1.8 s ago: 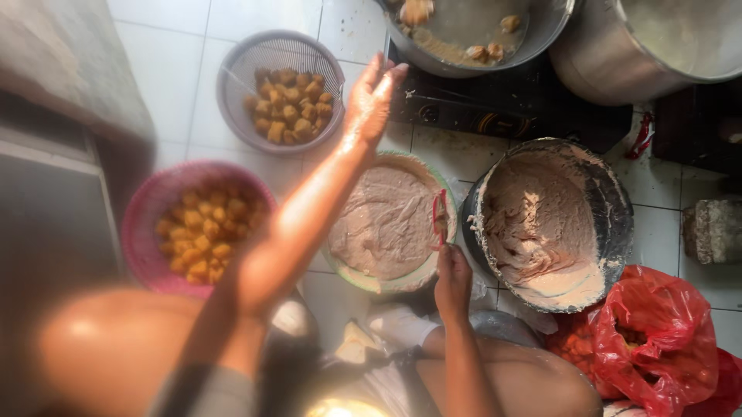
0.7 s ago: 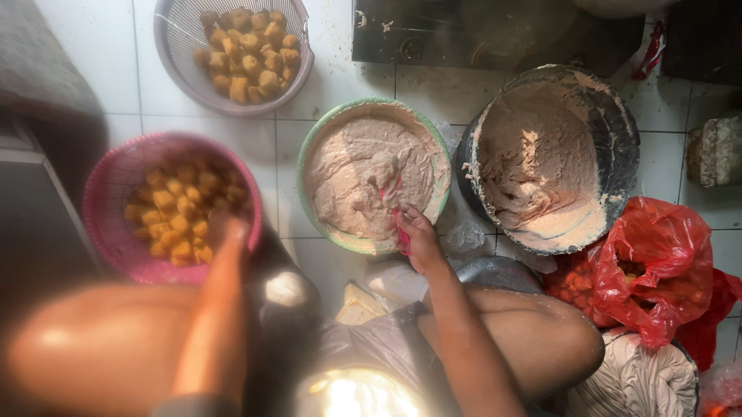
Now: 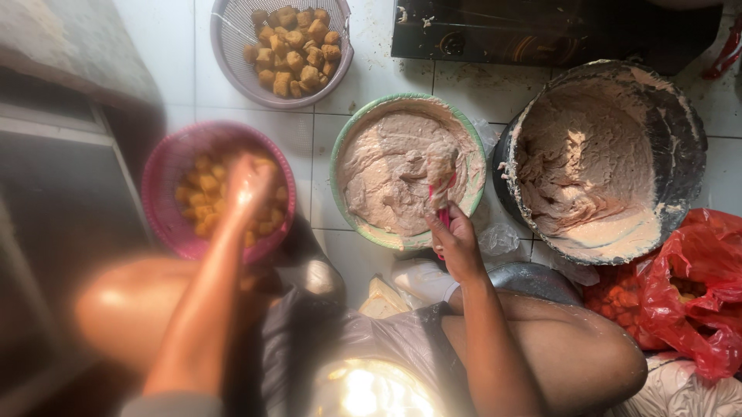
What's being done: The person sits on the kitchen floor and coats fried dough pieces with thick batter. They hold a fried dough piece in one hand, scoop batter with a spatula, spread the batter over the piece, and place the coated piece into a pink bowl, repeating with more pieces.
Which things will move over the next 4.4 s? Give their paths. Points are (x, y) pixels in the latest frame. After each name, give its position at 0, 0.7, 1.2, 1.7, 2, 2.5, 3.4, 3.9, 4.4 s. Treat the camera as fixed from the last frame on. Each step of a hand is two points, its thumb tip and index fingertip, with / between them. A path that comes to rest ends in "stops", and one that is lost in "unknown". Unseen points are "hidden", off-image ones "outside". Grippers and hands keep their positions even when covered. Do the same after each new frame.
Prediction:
pink spatula: (442, 191) (462, 188) (398, 207) (377, 180) (369, 186) (395, 159) (393, 158) (399, 171) (415, 194)
fried dough piece: hidden (433, 217) (371, 187) (358, 178) (341, 168) (336, 24) hidden hidden hidden
fried dough piece: hidden hidden hidden hidden hidden hidden hidden (370, 196) (386, 217)
left hand: (271, 163)/(270, 172) (420, 222)/(422, 213) (362, 192)/(371, 188) (344, 186)/(349, 169) (341, 170)/(343, 161) (307, 46)/(316, 41) (234, 169)/(228, 167) (363, 191)/(370, 182) (384, 221)/(384, 201)
right hand: (428, 217)/(430, 214) (447, 215)/(444, 223) (400, 219)/(387, 227) (385, 204)/(386, 201) (385, 207)/(391, 201) (398, 184)/(387, 184) (388, 178)/(386, 179) (375, 202)/(380, 197) (393, 225)/(396, 221)

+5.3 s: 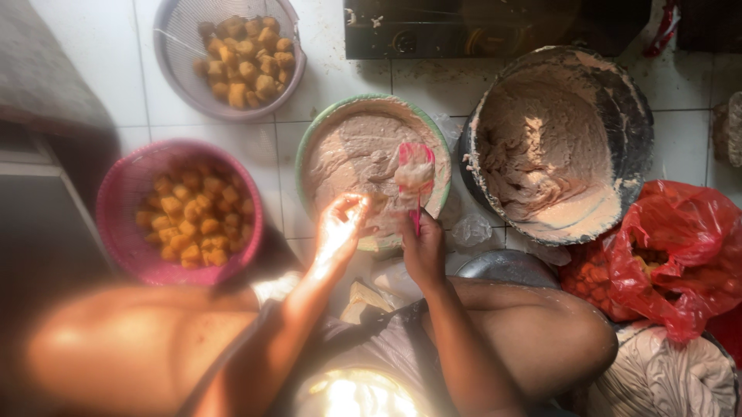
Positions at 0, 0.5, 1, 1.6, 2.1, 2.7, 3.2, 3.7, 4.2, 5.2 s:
pink spatula: (415, 185) (378, 179) (379, 181) (410, 146) (421, 145) (345, 203) (340, 193) (375, 161) (401, 170) (376, 170)
fried dough piece: (364, 206) (369, 191) (347, 166) (332, 175) hidden hidden hidden hidden hidden hidden
fried dough piece: hidden hidden hidden hidden hidden hidden hidden (351, 201) (368, 208) (340, 158)
left hand: (369, 202)/(370, 203) (365, 212)/(359, 176) (356, 176)/(346, 155) (333, 179)/(336, 174) (287, 15)/outside (230, 183)/(198, 178) (182, 180)/(165, 182) (355, 210)/(345, 188) (360, 207)/(361, 200) (336, 181)/(328, 155)
right hand: (404, 215)/(399, 227) (392, 208)/(386, 208) (386, 205)/(392, 199) (421, 174)/(413, 175) (419, 172)/(405, 175) (360, 215)/(358, 208) (355, 211)/(350, 212) (360, 198)/(360, 196) (378, 212)/(383, 205) (393, 188)/(398, 182)

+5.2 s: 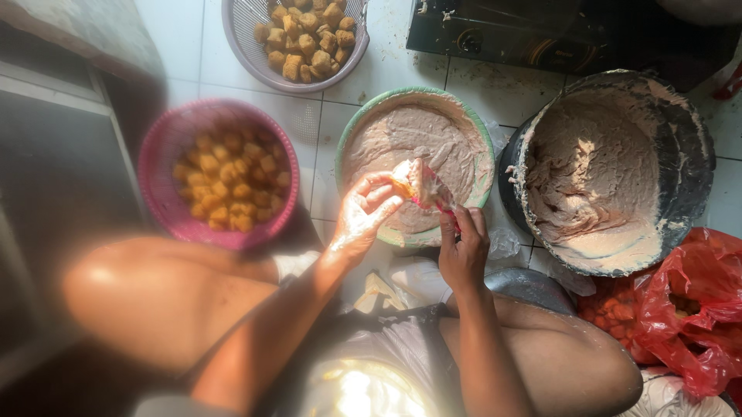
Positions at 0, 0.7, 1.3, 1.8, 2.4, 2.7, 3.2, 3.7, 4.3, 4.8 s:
pink spatula: (431, 193) (423, 195) (473, 168) (438, 173) (375, 214) (380, 192) (468, 161) (475, 162) (438, 176) (451, 165)
fried dough piece: (405, 180) (398, 176) outside hidden hidden hidden hidden hidden hidden hidden
fried dough piece: hidden hidden hidden hidden hidden hidden (425, 188) (436, 199) (412, 143) (427, 156)
left hand: (399, 200)/(394, 174) (387, 185)/(386, 169) (408, 1)/outside (263, 150)/(245, 142) (255, 166)/(235, 157) (255, 144)/(237, 142) (416, 189)/(423, 204) (421, 195)/(425, 193) (407, 150)/(407, 151) (419, 178)/(419, 133)
right hand: (444, 213)/(449, 207) (445, 220)/(444, 218) (478, 195)/(460, 192) (448, 196)/(446, 191) (391, 227)/(387, 218) (393, 208)/(385, 213) (429, 199)/(432, 195) (437, 200)/(442, 188) (453, 194)/(437, 211) (463, 190)/(466, 187)

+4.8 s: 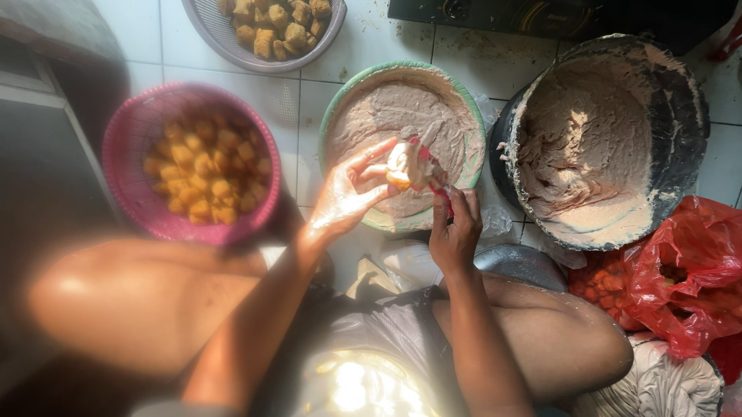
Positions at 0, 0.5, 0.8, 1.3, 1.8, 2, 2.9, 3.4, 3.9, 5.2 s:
pink spatula: (427, 171) (408, 193) (466, 164) (484, 158) (467, 153) (455, 154) (461, 169) (420, 175) (432, 180) (386, 197)
fried dough piece: (401, 168) (380, 154) (367, 144) outside hidden hidden hidden hidden hidden hidden
fried dough piece: hidden hidden hidden hidden hidden hidden (421, 209) (402, 176) (402, 170) hidden
left hand: (395, 191)/(393, 144) (375, 168)/(374, 145) (373, 168)/(368, 148) outside (253, 183)/(245, 176) (242, 171)/(239, 168) (413, 208)/(415, 199) (404, 183)/(402, 177) (405, 192)/(398, 162) (247, 150)/(205, 133)
right hand: (439, 197)/(443, 192) (435, 212)/(439, 213) (472, 195)/(456, 193) (486, 186)/(464, 185) (474, 180)/(452, 179) (458, 178)/(445, 177) (436, 209)/(434, 206) (433, 202)/(416, 206) (442, 204)/(446, 198) (413, 221)/(410, 208)

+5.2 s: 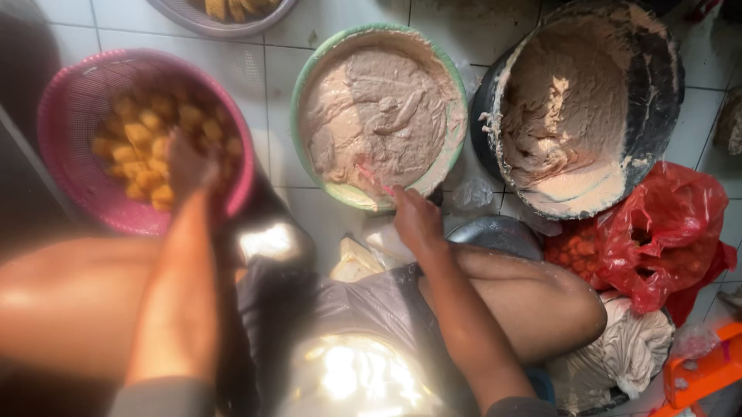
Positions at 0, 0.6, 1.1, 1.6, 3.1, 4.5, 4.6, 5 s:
pink spatula: (371, 177) (363, 165) (444, 158) (451, 161) (427, 163) (474, 130) (470, 131) (445, 135)
fried dough piece: hidden hidden (400, 189) (414, 192) (401, 158) hidden hidden hidden
left hand: (219, 131)/(170, 113) (177, 97)/(174, 82) (386, 187)/(398, 180) (401, 191)/(397, 180) (404, 185)/(387, 119) (223, 117)/(198, 106) (209, 107)/(186, 99) (189, 92)/(186, 89)
right hand: (400, 201)/(396, 188) (370, 189)/(365, 185) (408, 200)/(412, 180) (412, 201)/(418, 192) (442, 187)/(449, 177) (463, 155)/(446, 151) (461, 157)/(444, 152) (429, 166)/(420, 170)

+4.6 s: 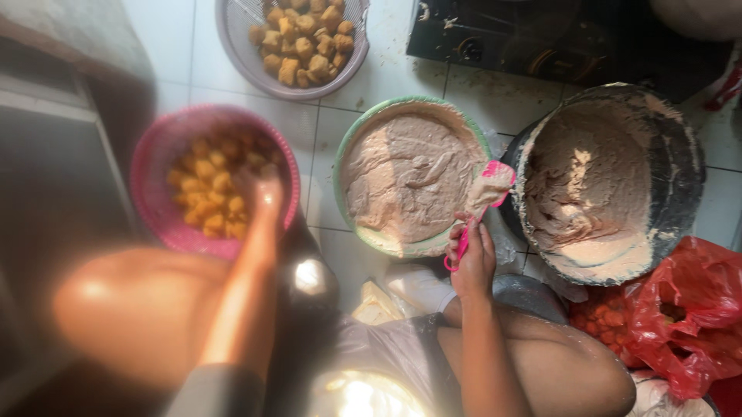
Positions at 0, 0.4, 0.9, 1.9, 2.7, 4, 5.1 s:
pink spatula: (485, 199) (461, 201) (470, 214) (448, 230) (492, 205) (414, 223) (469, 225)
fried dough piece: hidden hidden (430, 246) (421, 217) outside hidden hidden
left hand: (260, 161)/(242, 153) (246, 148)/(244, 146) (425, 245)/(423, 245) (430, 226)/(426, 210) (403, 49)/(402, 30) (263, 170)/(249, 159) (416, 259)/(421, 249)
right hand: (475, 221)/(460, 215) (446, 227)/(437, 229) (442, 240)/(439, 235) (463, 257)/(468, 249) (491, 236)/(480, 229) (416, 256)/(415, 249) (440, 266)/(441, 256)

